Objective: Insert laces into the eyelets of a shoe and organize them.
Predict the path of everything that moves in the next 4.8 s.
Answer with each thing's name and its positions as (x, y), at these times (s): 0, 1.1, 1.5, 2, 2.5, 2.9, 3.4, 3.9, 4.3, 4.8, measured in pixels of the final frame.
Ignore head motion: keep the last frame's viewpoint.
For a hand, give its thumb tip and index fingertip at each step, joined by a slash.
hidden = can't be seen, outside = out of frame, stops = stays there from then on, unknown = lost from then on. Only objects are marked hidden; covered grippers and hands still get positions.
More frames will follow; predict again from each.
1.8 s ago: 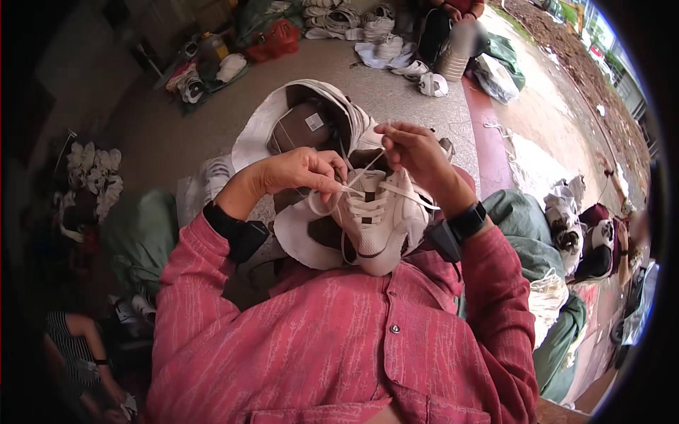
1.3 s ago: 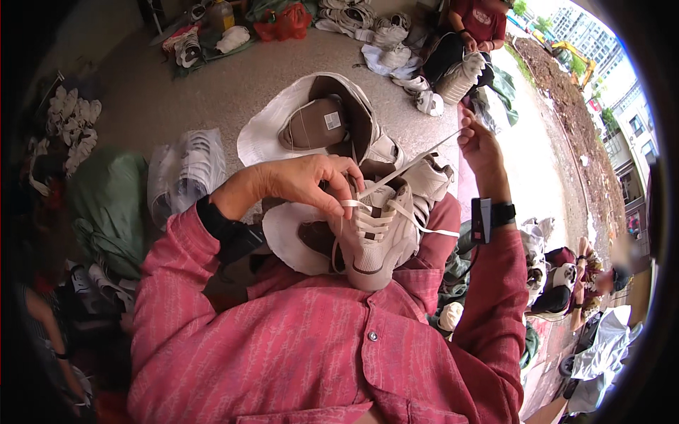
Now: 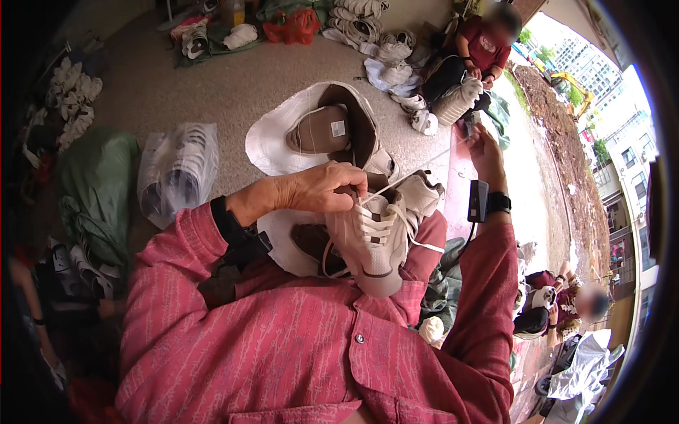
beige laced shoe upper: (371, 238) (364, 237) (367, 239) (363, 239) (369, 242) (364, 240) (360, 253) (359, 244) stops
white shoelace: (377, 217) (371, 223) (372, 224) (363, 219) (378, 220) (372, 223) (347, 181) (365, 222) stops
left hand: (349, 207)/(356, 197) (366, 199)/(364, 199) (364, 219)/(368, 199) (370, 191)/(376, 199) (378, 212)/(373, 208) (372, 211)/(374, 209) (372, 215)/(379, 212) (359, 212)/(362, 200) (353, 216)/(361, 211) (354, 217)/(354, 208)
right hand: (488, 128)/(479, 122) (389, 214)/(385, 196) (389, 202)/(390, 187) (377, 223)/(379, 219) (483, 153)/(483, 148) (404, 243)/(406, 231) (331, 178)/(331, 153) (390, 228)/(387, 222) (386, 227)/(386, 222) (387, 236)/(388, 230)

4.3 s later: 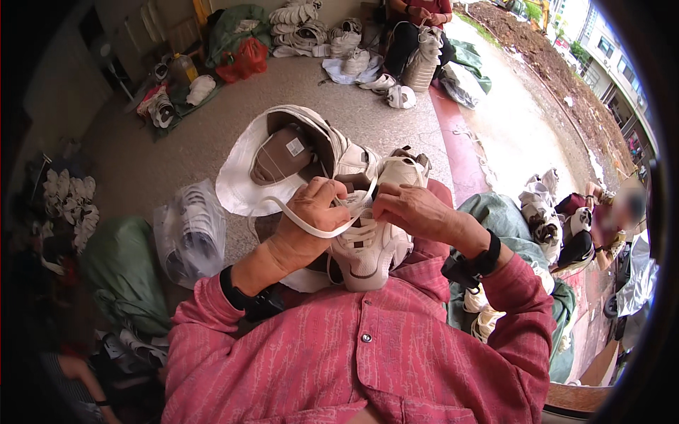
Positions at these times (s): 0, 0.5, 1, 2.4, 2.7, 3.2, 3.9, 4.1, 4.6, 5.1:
white shoelace: (355, 220) (356, 222) (352, 222) (363, 223) (361, 219) (339, 211) (358, 217) (355, 215) (354, 219) (356, 222)
left hand: (343, 221)/(347, 213) (345, 221)/(341, 212) (340, 241)/(342, 225) (370, 204)/(374, 197) (371, 199)/(377, 189) (365, 152)/(378, 148) (232, 221)/(235, 223) (206, 223)/(208, 225) (174, 188)/(184, 184) (326, 201)/(323, 201)
right hand: (381, 220)/(379, 214) (383, 228)/(382, 222) (371, 234)/(371, 219) (390, 188)/(384, 201) (381, 195)/(374, 206) (352, 220)/(345, 209) (475, 135)/(460, 131) (468, 146)/(455, 146) (446, 158)/(436, 158) (392, 208)/(398, 219)

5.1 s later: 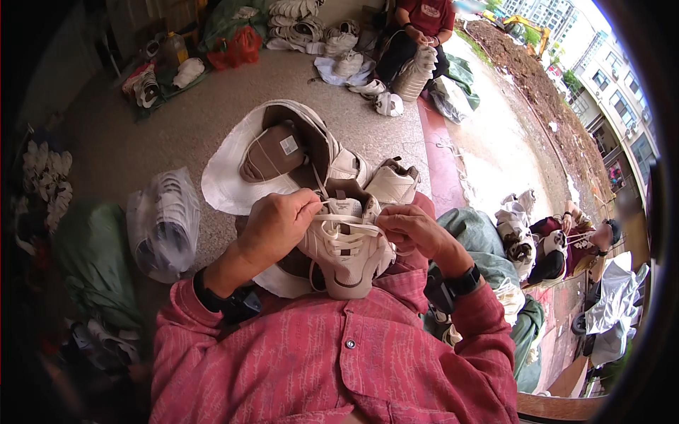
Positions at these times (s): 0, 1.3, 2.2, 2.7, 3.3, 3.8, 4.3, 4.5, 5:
left hand: (318, 206)/(314, 205) (318, 211)/(309, 210) (312, 218)/(312, 210) (308, 224)/(303, 221) (346, 213)/(348, 209) (350, 202)/(344, 197) (293, 226)/(319, 196) (312, 226)/(315, 214) (317, 235)/(312, 221)
right hand: (382, 218)/(387, 230) (339, 211)/(331, 206) (340, 210)/(342, 207) (401, 154)/(399, 159) (373, 220)/(368, 203) (372, 210)/(366, 205) (385, 218)/(379, 212) (380, 224)/(375, 221) (380, 239)/(391, 231)

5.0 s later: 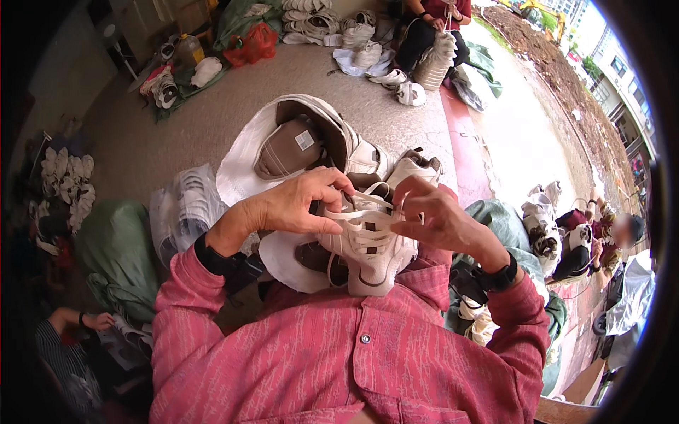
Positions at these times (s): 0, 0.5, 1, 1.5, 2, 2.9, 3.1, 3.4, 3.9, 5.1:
beige laced shoe upper: (369, 242) (368, 241) (359, 241) (361, 241) (335, 245) (265, 191) stops
white shoelace: (366, 220) (367, 221) (356, 232) (346, 229) (346, 229) hidden hidden hidden hidden hidden
stack of laced beige shoe uppers: (310, 146) (310, 146) (310, 146) (310, 146) (330, 152) (287, 165) stops
stack of unlaced beige shoe uppers: (414, 173) (414, 173) (414, 173) (414, 173) (414, 173) (414, 173) (406, 227) (406, 226) (394, 222) (406, 247)
left hand: (335, 231)/(330, 216) (341, 241)/(336, 222) (317, 278)/(310, 262) (273, 205)/(274, 183) (276, 130)/(278, 111) (339, 273)/(350, 251) (358, 258)/(349, 232) (381, 249)/(380, 247) (344, 196)/(361, 203) (397, 203)/(407, 204)
right hand: (400, 235)/(412, 226) (404, 237)/(399, 224) (395, 250)/(398, 237) (408, 232)/(400, 239) (327, 233)/(323, 240) (440, 170)/(434, 167) (439, 179)/(432, 169) (426, 196)/(435, 151) (427, 193)/(427, 154) (403, 164)/(384, 169)

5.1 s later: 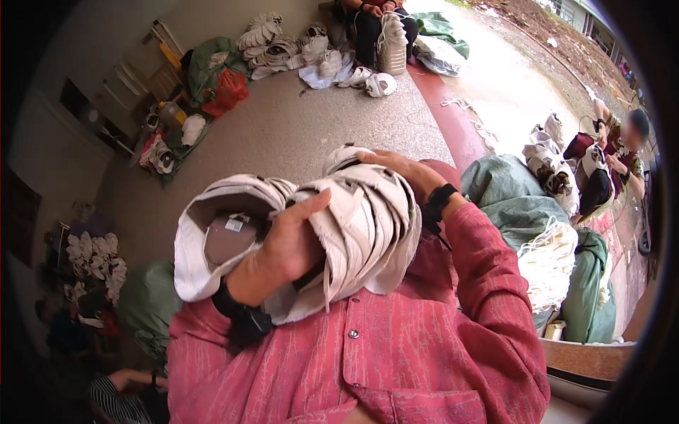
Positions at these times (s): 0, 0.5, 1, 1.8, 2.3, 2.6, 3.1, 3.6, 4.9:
stack of unlaced beige shoe uppers: (359, 228) (345, 193) (320, 205) (317, 201) (319, 216) (320, 215) (338, 214) (305, 202) (284, 225)
left hand: (328, 190)/(356, 189) (317, 124)/(342, 134) (306, 177)/(331, 173) (262, 185)/(294, 166) (286, 224)/(306, 199) (305, 263)/(325, 217) (310, 218)/(318, 193) (245, 141)/(287, 117) (275, 188)/(288, 164)
right hand: (364, 154)/(355, 165) (394, 166)/(423, 136) (391, 177)/(397, 142) (420, 170)/(409, 139) (406, 229)/(413, 180) (423, 202)/(420, 186) (379, 122)/(363, 134) (406, 138)/(393, 142) (319, 263)/(304, 223)

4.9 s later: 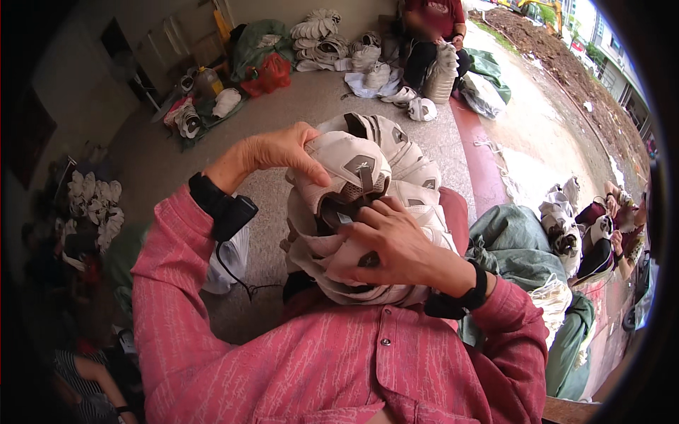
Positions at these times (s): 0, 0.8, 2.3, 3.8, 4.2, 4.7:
beige laced shoe upper: (361, 127) (361, 127) hidden (408, 173) (391, 151) (404, 151)
stack of laced beige shoe uppers: (390, 148) (390, 148) (512, 173) (413, 216) (399, 221) (403, 212)
stack of unlaced beige shoe uppers: (355, 228) (377, 235) (364, 146) (332, 221) stops
left hand: (326, 186)/(338, 166) (336, 228)/(341, 215) (298, 218)/(310, 194) (313, 168)/(318, 161) (307, 190)/(305, 176) (324, 204)/(313, 173)
right hand: (352, 270)/(347, 228) (369, 284)/(371, 250) (582, 89)/(545, 61) (419, 158)/(422, 141) (382, 189)/(373, 171) (396, 186)/(390, 167)

